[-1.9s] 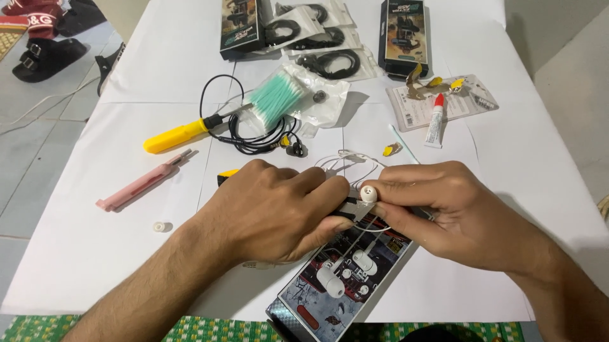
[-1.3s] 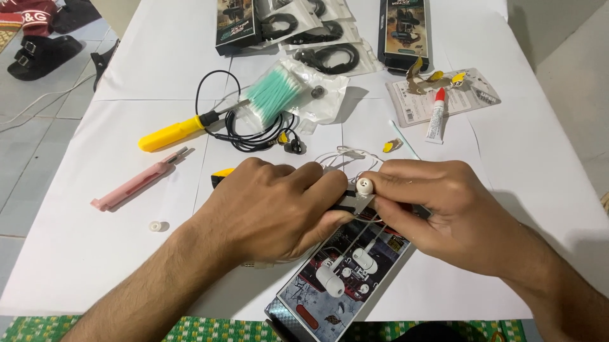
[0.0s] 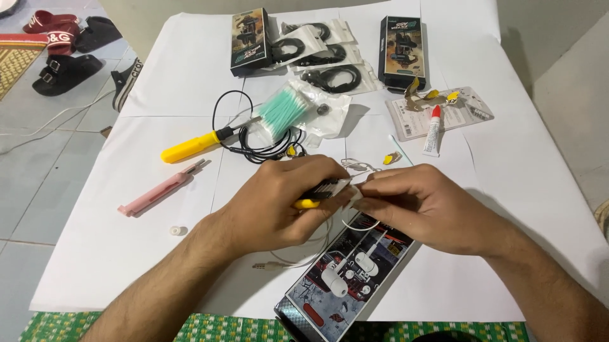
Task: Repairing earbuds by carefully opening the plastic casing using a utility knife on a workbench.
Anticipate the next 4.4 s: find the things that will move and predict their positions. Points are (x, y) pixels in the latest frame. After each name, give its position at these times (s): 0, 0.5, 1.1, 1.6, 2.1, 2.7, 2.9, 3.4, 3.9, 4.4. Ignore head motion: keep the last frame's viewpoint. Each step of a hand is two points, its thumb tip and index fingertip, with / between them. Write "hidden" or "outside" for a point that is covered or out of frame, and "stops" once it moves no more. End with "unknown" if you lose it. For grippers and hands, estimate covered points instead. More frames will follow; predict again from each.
white wired earbuds: (354, 194) (344, 177) (352, 186) (352, 193) (356, 189) (358, 188) (358, 189) (356, 185) (354, 186) (360, 171)
left hand: (337, 198)/(342, 189) (329, 194)/(337, 187) (315, 194)/(347, 178) (299, 190)/(354, 179) (319, 196)/(351, 183) (308, 199)/(354, 187) (306, 192)/(354, 187) (331, 189)/(350, 178) (300, 192)/(346, 184) (330, 201)/(335, 181)
right hand: (359, 206)/(350, 214) (377, 172)/(357, 144) (353, 201)/(340, 174) (362, 202)/(338, 180) (359, 206)/(353, 181) (367, 210)/(345, 177) (364, 202)/(346, 196) (360, 203)/(348, 176) (364, 198)/(344, 177) (365, 183)/(360, 161)

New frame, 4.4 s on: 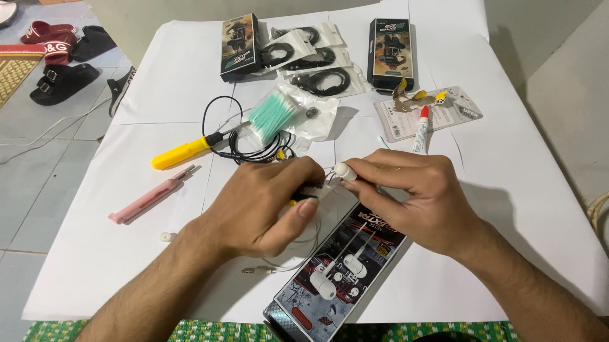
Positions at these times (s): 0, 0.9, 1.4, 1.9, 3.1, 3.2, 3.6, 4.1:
yellow and black utility knife: (302, 195) (317, 186) (318, 187) (320, 189) (328, 196) (329, 196) (327, 196) (322, 197)
left hand: (312, 202)/(320, 183) (320, 198)/(317, 188) (320, 200)/(313, 192) (322, 201)/(317, 190) (336, 206)/(312, 195) (337, 207)/(310, 197) (331, 208)/(311, 194) (326, 208)/(314, 194)
right hand: (350, 185)/(344, 163) (352, 188)/(339, 168) (352, 189)/(334, 178) (350, 187)/(338, 190) (353, 183)/(353, 175) (353, 184)/(353, 175) (350, 188)/(343, 182) (351, 196)/(339, 206)

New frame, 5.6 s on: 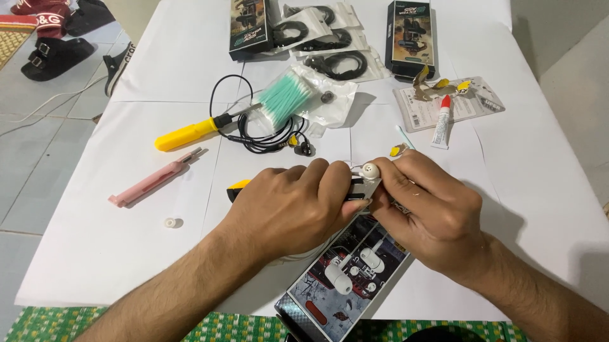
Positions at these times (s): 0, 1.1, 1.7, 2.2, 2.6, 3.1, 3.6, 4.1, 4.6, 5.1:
yellow and black utility knife: (352, 189) (346, 214) (318, 181) (321, 190) (318, 206) (316, 203) (315, 200) (315, 195) (337, 175) (343, 174)
white wired earbuds: (370, 172) (369, 199) (355, 177) (360, 175) (363, 191) (362, 181) (360, 181) (357, 176) (363, 161) (362, 161)
left hand: (364, 201)/(326, 190) (351, 230)/(335, 203) (341, 181)/(339, 167) (339, 190)/(350, 178) (295, 196)/(357, 182) (288, 186)/(365, 168) (299, 191)/(359, 165) (311, 179)/(355, 162) (343, 188)/(347, 168) (340, 188)/(346, 171)
right hand: (378, 177)/(377, 163) (376, 215)/(357, 218) (356, 190)/(380, 198) (352, 212)/(353, 141) (371, 204)/(343, 176) (370, 191)/(343, 173) (363, 199)/(355, 171) (363, 186)/(358, 196) (370, 177)/(366, 151) (369, 178)/(350, 165)

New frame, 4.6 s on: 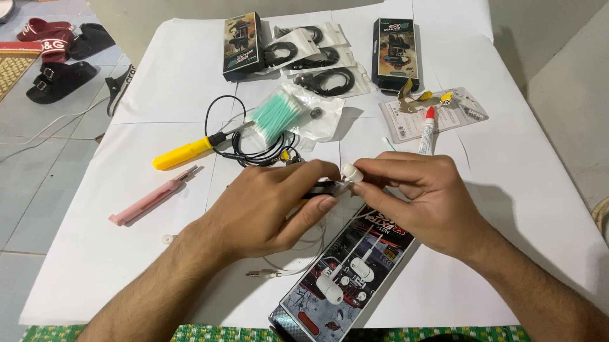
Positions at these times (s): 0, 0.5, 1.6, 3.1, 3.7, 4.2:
yellow and black utility knife: (317, 190) (321, 189) (320, 199) (294, 173) (275, 175) (275, 175)
white wired earbuds: (350, 173) (349, 174) (348, 182) (386, 117) (369, 130) (310, 125)
left hand: (330, 200)/(334, 181) (326, 200)/(333, 183) (333, 207)/(355, 158) (323, 179)/(320, 158) (384, 135)/(386, 126) (321, 133)/(324, 146)
right hand: (358, 188)/(353, 163) (355, 189)/(337, 177) (357, 188)/(362, 198) (385, 129)/(386, 114) (371, 145)/(373, 131) (356, 123)/(354, 115)

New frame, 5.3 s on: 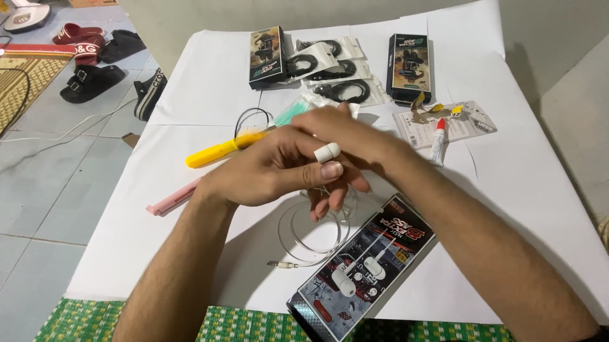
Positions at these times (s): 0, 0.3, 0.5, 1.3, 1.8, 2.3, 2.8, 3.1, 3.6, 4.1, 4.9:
yellow and black utility knife: (351, 110) (365, 91) (486, 84) (444, 131) (411, 132) (403, 130) (406, 139) (423, 146) (412, 156) (417, 147) (410, 161)
white wired earbuds: (326, 153) (343, 151) (342, 143) (341, 131) (337, 125) (333, 130) (353, 153) (357, 154) (367, 167) (371, 164) (352, 138)
left hand: (337, 174)/(361, 187) (357, 168)/(381, 178) (352, 156)/(367, 159) (354, 138)/(372, 154) (341, 122)/(365, 133) (348, 130)/(368, 141) (360, 156)/(363, 167) (365, 160)/(363, 174) (376, 177)/(369, 187) (381, 178)/(385, 163) (357, 147)/(356, 149)
right hand: (295, 131)/(300, 152) (349, 115)/(350, 86) (420, 97)/(437, 72) (417, 133)/(395, 110) (384, 150)/(386, 108) (385, 149)/(387, 117) (385, 163)/(385, 162) (387, 172)/(386, 155) (375, 172)/(375, 165) (379, 167)/(381, 161) (380, 170)/(384, 175)

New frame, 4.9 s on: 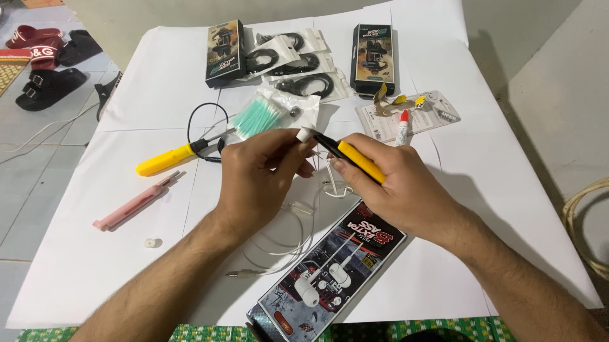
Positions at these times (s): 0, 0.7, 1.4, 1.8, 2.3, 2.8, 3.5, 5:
right hand: (337, 168)/(342, 172) (333, 172)/(356, 186) (331, 169)/(351, 188) (330, 170)/(352, 189) (332, 169)/(349, 190) (333, 168)/(348, 188) (333, 168)/(350, 190) (333, 171)/(352, 194)

